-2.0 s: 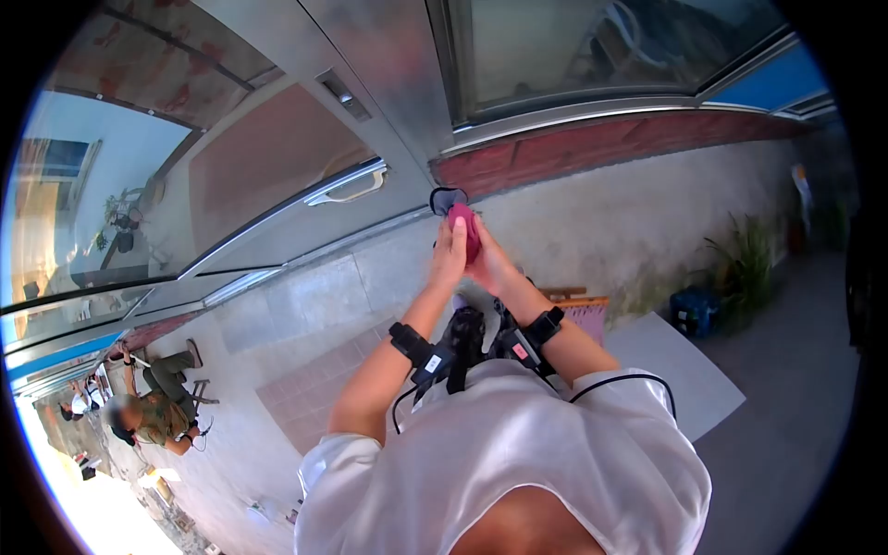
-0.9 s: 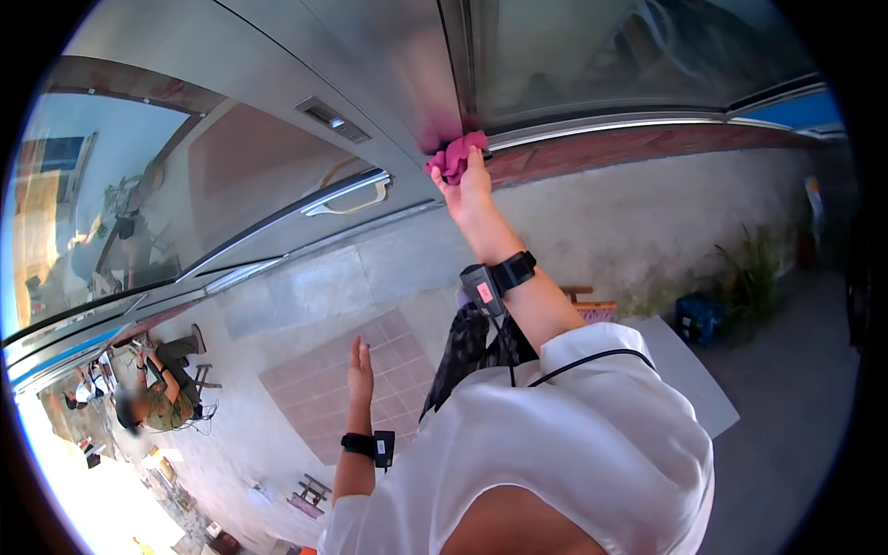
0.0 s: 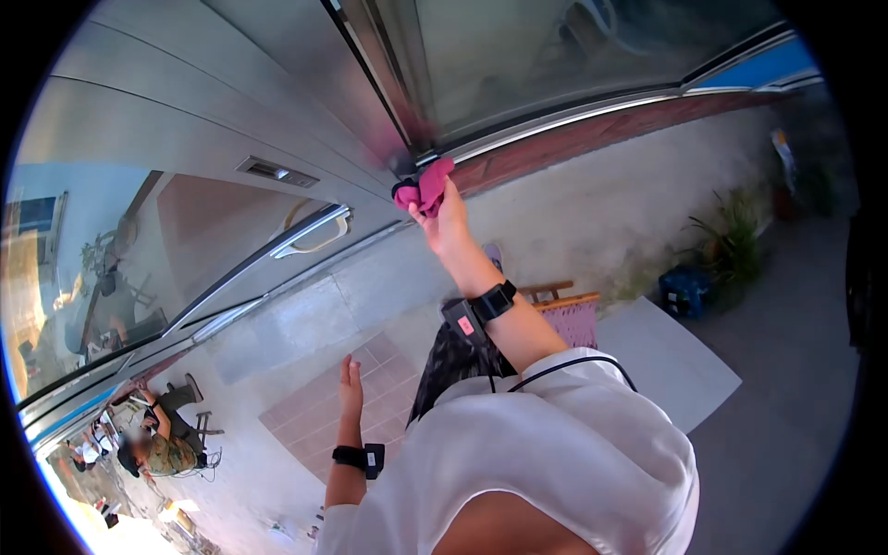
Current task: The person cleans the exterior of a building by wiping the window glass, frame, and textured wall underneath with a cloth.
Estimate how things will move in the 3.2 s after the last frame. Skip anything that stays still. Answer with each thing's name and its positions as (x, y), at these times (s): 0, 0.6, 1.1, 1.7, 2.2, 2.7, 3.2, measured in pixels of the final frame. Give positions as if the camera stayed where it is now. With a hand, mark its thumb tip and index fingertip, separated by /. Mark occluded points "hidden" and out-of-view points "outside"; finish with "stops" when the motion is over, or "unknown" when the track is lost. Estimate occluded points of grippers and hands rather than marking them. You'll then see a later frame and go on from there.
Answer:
pink and gray cleaning cloth: (423, 187) (519, 138) (620, 108) (680, 94) (726, 70) (736, 68) (708, 77)
left hand: (352, 358)/(348, 351) (351, 352)/(347, 346) (363, 320)/(355, 314) (408, 287)/(394, 282) (397, 274)/(385, 273) (405, 268)/(394, 269) (414, 284)/(402, 283)
right hand: (442, 168)/(429, 165) (530, 129)/(532, 125) (624, 99)/(626, 97) (686, 94)/(683, 93) (721, 68)/(729, 68) (737, 66)/(741, 64) (710, 73)/(717, 73)

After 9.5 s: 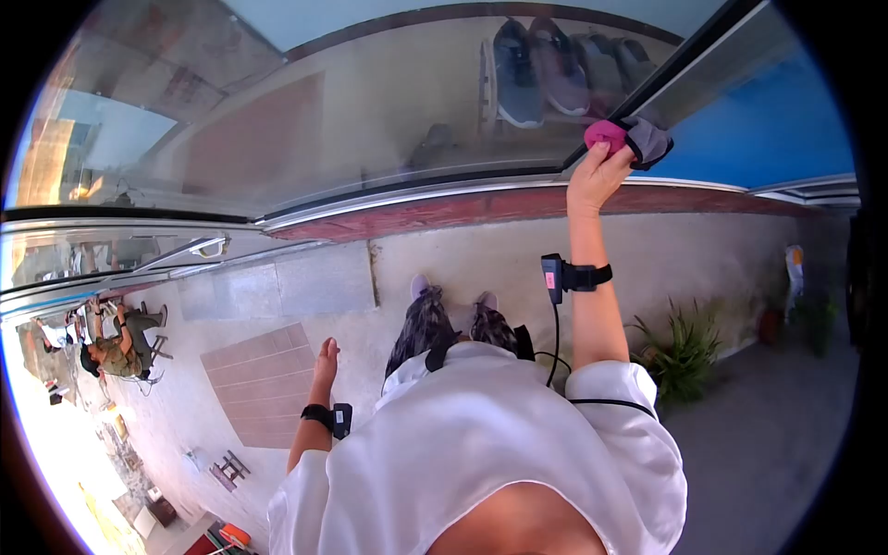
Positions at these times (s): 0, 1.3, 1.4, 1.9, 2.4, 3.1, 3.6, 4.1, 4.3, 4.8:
pink and gray cleaning cloth: (627, 140) (505, 263) (507, 262) (495, 262) (480, 261) (497, 254) (491, 241) (450, 249) (408, 277) (268, 249)
left hand: (333, 334)/(331, 334) (502, 244)/(502, 251) (508, 249)/(503, 246) (494, 250)/(487, 247) (481, 252)/(476, 259) (495, 245)/(494, 254) (494, 228)/(492, 241) (420, 258)/(423, 244) (391, 267)/(403, 260) (277, 245)/(259, 238)
right hand: (600, 140)/(627, 131) (526, 258)/(506, 250) (529, 260)/(508, 254) (516, 268)/(513, 264) (483, 260)/(479, 264) (492, 257)/(492, 259) (491, 242)/(490, 240) (459, 254)/(460, 247) (402, 295)/(402, 285) (441, 296)/(441, 290)

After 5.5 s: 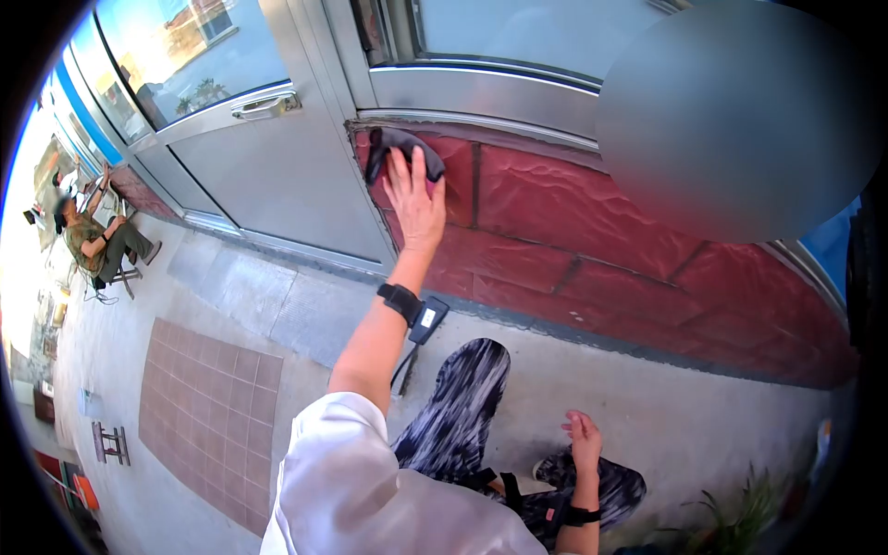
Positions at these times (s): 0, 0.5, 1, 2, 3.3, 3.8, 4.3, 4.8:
pink and gray cleaning cloth: (404, 158) (474, 189) (375, 171) (498, 168) (583, 239) (744, 277) (730, 269) (792, 300)
left hand: (430, 166)/(401, 137) (498, 220)/(491, 180) (416, 181)/(381, 166) (523, 210)/(532, 175) (555, 248)/(597, 252) (722, 286)/(748, 286) (710, 279)/(741, 281) (777, 314)/(792, 308)
right hand: (575, 414)/(571, 412) (571, 411)/(566, 411) (565, 410)/(561, 408) (578, 430)/(579, 423) (580, 416)/(577, 408) (593, 405)/(595, 400) (582, 422)/(584, 415) (608, 414)/(604, 410)

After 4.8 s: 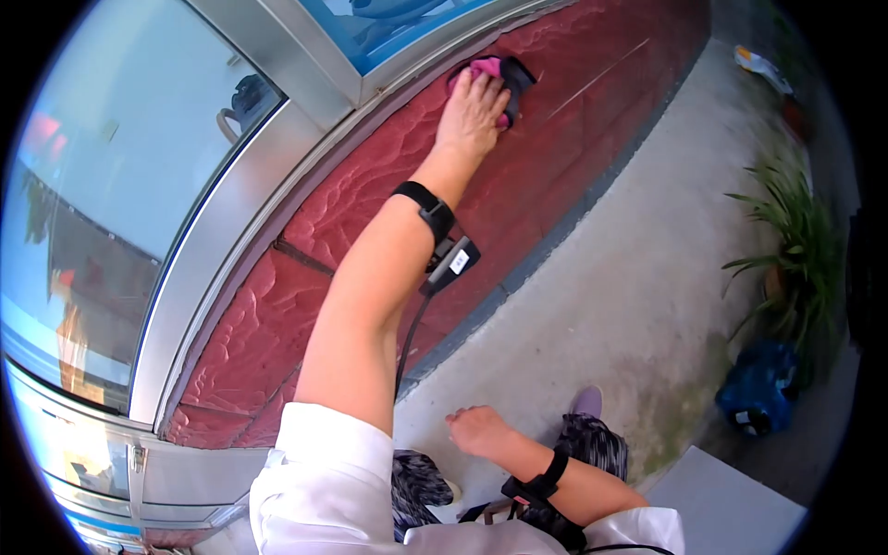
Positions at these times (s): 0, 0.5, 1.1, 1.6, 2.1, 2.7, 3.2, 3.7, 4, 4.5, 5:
pink and gray cleaning cloth: (494, 85) (436, 260) (264, 407) (232, 448) (287, 423) (276, 439) (299, 425) (306, 377) (297, 389) (351, 443) (378, 418)
left hand: (503, 121)/(507, 88) (420, 289)/(437, 265) (262, 429)/(264, 402) (241, 436)/(229, 437) (262, 421)/(276, 410) (249, 442)/(271, 434) (270, 431)/(301, 420) (269, 390)/(309, 370) (278, 394)/(290, 379) (335, 438)/(344, 427) (305, 429)/(323, 416)
right hand: (460, 427)/(459, 425) (460, 417)/(461, 409) (454, 418)/(453, 402) (446, 425)/(444, 410) (444, 426)/(442, 412) (447, 427)/(444, 413) (448, 430)/(446, 416) (451, 429)/(449, 414) (444, 423)/(443, 406) (400, 422)/(407, 392) (395, 395)/(372, 392)

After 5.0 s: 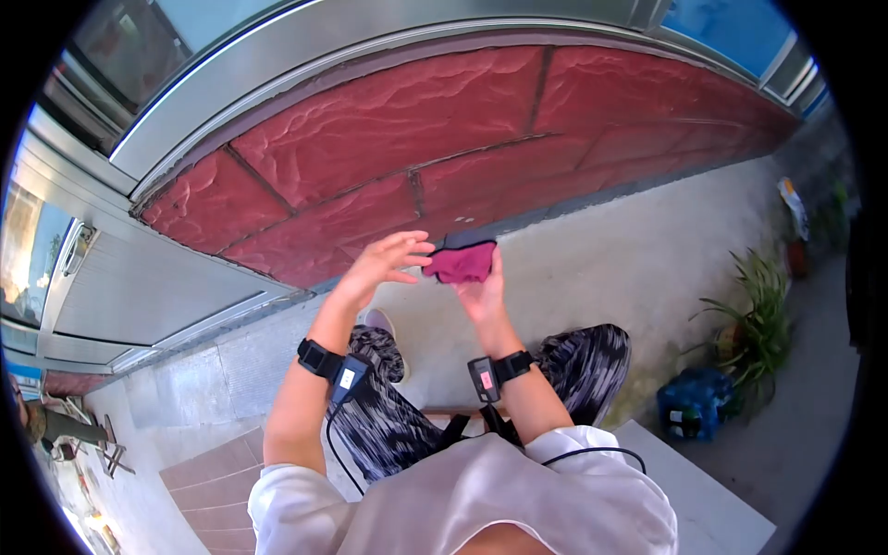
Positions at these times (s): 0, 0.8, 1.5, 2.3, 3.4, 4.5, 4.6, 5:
pink and gray cleaning cloth: (461, 262) (554, 150) (485, 204) (487, 216) (455, 220) (330, 269) (347, 259) (383, 258)
left hand: (414, 238)/(422, 234) (328, 221)/(356, 210) (311, 218)/(338, 203) (329, 216)/(355, 198) (381, 228)/(398, 208) (372, 229)/(390, 205) (375, 231)/(394, 209) (382, 220)/(402, 203)
right hand: (498, 244)/(467, 233) (534, 142)/(557, 141) (494, 188)/(498, 193) (491, 201)/(493, 204) (457, 216)/(452, 213) (348, 250)/(336, 245) (373, 241)/(361, 234) (396, 246)/(387, 238)

